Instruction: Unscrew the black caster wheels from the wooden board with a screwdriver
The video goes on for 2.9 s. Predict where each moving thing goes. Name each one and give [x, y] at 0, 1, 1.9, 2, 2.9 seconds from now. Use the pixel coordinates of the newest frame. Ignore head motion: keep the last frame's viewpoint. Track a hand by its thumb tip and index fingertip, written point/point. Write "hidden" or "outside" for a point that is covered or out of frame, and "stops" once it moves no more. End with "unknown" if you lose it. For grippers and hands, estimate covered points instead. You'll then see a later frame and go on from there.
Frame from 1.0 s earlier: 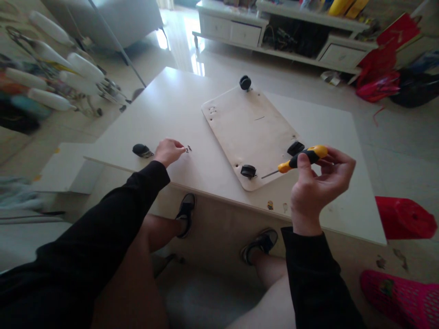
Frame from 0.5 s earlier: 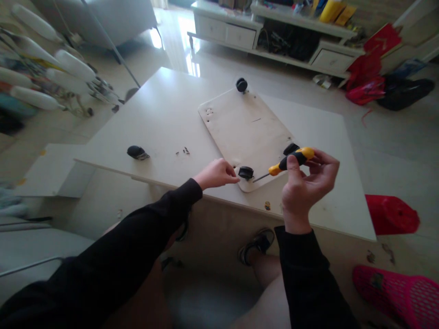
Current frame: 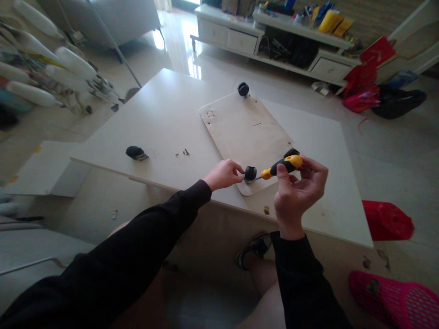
yellow and black screwdriver: [281, 167] [271, 169] stops
left hand: [240, 180]/[245, 175] [240, 182]/[242, 181] [245, 187]/[247, 187] stops
right hand: [276, 165]/[298, 158] [263, 172]/[283, 161] [265, 176]/[279, 160] [265, 176]/[278, 159] [265, 173]/[275, 160]

